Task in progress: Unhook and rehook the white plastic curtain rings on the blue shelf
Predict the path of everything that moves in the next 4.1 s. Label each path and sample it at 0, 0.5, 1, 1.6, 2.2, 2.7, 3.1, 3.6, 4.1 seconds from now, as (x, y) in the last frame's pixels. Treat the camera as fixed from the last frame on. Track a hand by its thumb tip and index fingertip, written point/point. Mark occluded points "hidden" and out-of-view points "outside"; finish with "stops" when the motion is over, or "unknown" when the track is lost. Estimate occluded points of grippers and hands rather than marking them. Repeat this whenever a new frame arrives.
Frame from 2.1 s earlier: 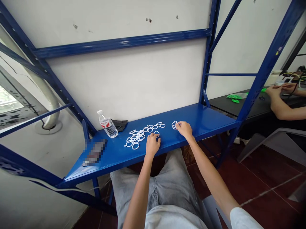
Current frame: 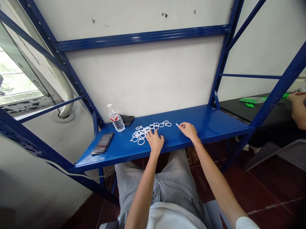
white plastic curtain ring: hidden (160, 132) (162, 135) (163, 134) (164, 133) (170, 129) (183, 128) stops
white plastic curtain ring: hidden hidden hidden hidden hidden hidden (156, 133) (159, 136) (163, 134)
left hand: (161, 135)/(158, 130) (160, 134)/(163, 131) (162, 136)/(163, 131) (163, 135)/(163, 130) (165, 134)/(164, 131) (159, 134)/(160, 130) (158, 137)/(160, 133) (159, 137)/(159, 132) (165, 135)/(164, 136)
right hand: (180, 127)/(179, 126) (174, 128)/(172, 128) (164, 135)/(164, 138) (165, 133)/(162, 137) (166, 134)/(163, 138) (170, 128)/(169, 131) (184, 124)/(185, 124) (159, 139)/(159, 138) (166, 133)/(163, 130)

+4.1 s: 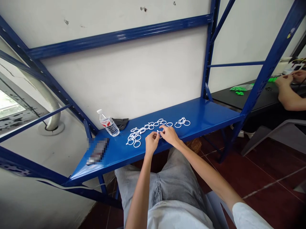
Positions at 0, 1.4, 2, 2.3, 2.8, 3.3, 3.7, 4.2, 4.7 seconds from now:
white plastic curtain ring: hidden (143, 144) (149, 148) (151, 141) (179, 126) (178, 128) (178, 128) (178, 128) hidden
white plastic curtain ring: hidden hidden (128, 142) (128, 142) (130, 143) (144, 149) (149, 145) (147, 146) (174, 126)
left hand: (160, 133)/(160, 135) (143, 145)/(146, 142) (150, 148)/(149, 143) (151, 143)/(149, 138) (132, 145)/(133, 145) (147, 145)/(147, 146) (152, 149)/(153, 141) (148, 145)/(146, 142) (138, 142)/(138, 138)
right hand: (161, 132)/(159, 129) (166, 128)/(163, 128) (153, 144)/(153, 150) (152, 136)/(154, 145) (180, 123)/(182, 127) (151, 148)/(148, 144) (153, 141)/(154, 151) (147, 143)/(150, 152) (171, 125)/(172, 130)

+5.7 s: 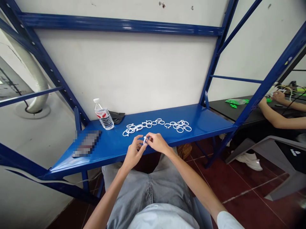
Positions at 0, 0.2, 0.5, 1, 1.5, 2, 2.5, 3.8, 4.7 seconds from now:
white plastic curtain ring: (145, 140) (148, 142) (149, 141) (159, 131) (169, 127) (169, 127) (169, 127) hidden hidden
white plastic curtain ring: hidden hidden hidden (125, 133) (126, 133) (146, 144) (148, 141) (153, 140) hidden
white plastic curtain ring: hidden hidden hidden hidden hidden hidden hidden (133, 132) (139, 137)
left hand: (146, 143)/(145, 138) (148, 143)/(148, 146) (148, 142)/(150, 146) (137, 139)/(136, 134) (129, 140)/(129, 133) (146, 143)/(148, 140) (147, 141)/(145, 138) (153, 141)/(154, 147) (137, 136)/(137, 137)
right hand: (146, 140)/(144, 140) (150, 140)/(147, 142) (151, 140)/(150, 145) (160, 133)/(158, 134) (174, 124)/(173, 119) (150, 144)/(146, 141) (150, 139)/(150, 143) (155, 139)/(152, 144) (167, 127)/(163, 124)

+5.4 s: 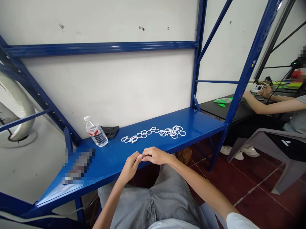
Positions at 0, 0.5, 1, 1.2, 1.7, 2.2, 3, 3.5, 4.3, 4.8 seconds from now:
white plastic curtain ring: (142, 156) (143, 155) (165, 129) (171, 129) hidden hidden hidden hidden hidden hidden
white plastic curtain ring: hidden hidden (129, 138) (130, 139) (143, 154) (149, 143) (150, 138) hidden hidden hidden
white plastic curtain ring: hidden hidden hidden hidden hidden hidden hidden (152, 143) (170, 141) (170, 141)
white plastic curtain ring: hidden hidden hidden hidden hidden hidden hidden hidden (150, 130) (158, 136)
left hand: (142, 154)/(140, 164) (137, 149)/(139, 163) (131, 139)/(132, 137) (131, 138)/(131, 139) (145, 154)/(144, 156) (147, 146)/(145, 142) (145, 141)/(148, 141) (151, 144)/(152, 145) (153, 131)/(153, 133) (159, 132)/(158, 134)
right hand: (141, 159)/(143, 162) (148, 154)/(148, 158) (166, 129)/(166, 131) (170, 126)/(169, 127) (143, 155)/(145, 158) (151, 140)/(152, 147) (151, 137)/(153, 144) (153, 140)/(152, 144) (169, 129)/(167, 125) (159, 134)/(159, 138)

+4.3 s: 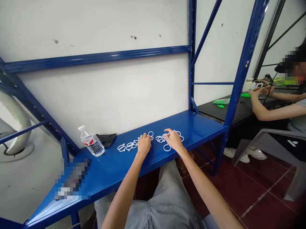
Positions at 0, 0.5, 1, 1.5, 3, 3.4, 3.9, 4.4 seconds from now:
white plastic curtain ring: (147, 136) (155, 143) (168, 135) hidden hidden hidden hidden hidden
white plastic curtain ring: hidden hidden (146, 136) (157, 140) hidden hidden hidden hidden
white plastic curtain ring: hidden hidden hidden hidden (154, 147) (153, 145) (154, 145) (156, 142)
left hand: (150, 138)/(151, 139) (154, 139)/(154, 141) (150, 137)/(151, 135) (151, 144)/(158, 144) (146, 143)/(149, 144) (152, 148)/(152, 147) (151, 146)/(152, 145) (153, 144)/(156, 147)
right hand: (166, 135)/(164, 131) (156, 140)/(156, 145) (168, 133)/(171, 131) (158, 142)/(157, 140) (155, 143)/(152, 138) (155, 146)/(151, 145) (156, 144)/(156, 144) (159, 142)/(159, 144)

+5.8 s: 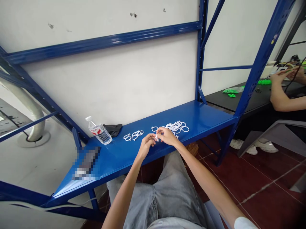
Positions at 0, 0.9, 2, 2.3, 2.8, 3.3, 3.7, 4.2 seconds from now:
white plastic curtain ring: hidden hidden (156, 139) (157, 138) (155, 135) (158, 132) hidden hidden
white plastic curtain ring: hidden hidden (140, 132) (140, 132) (140, 132) (145, 134) (155, 134) (157, 133)
left hand: (155, 139)/(157, 137) (156, 133)/(154, 132) (156, 143)/(156, 146) (158, 139)/(157, 147) (153, 132)/(154, 137) (145, 134)/(145, 136) (157, 135)/(158, 139) (151, 134)/(154, 133)
right hand: (157, 135)/(155, 135) (160, 131)/(162, 140) (157, 139)/(153, 135) (155, 138)/(151, 137) (155, 136)/(154, 137) (159, 131)/(158, 128) (156, 133)/(156, 138) (159, 130)/(160, 138)

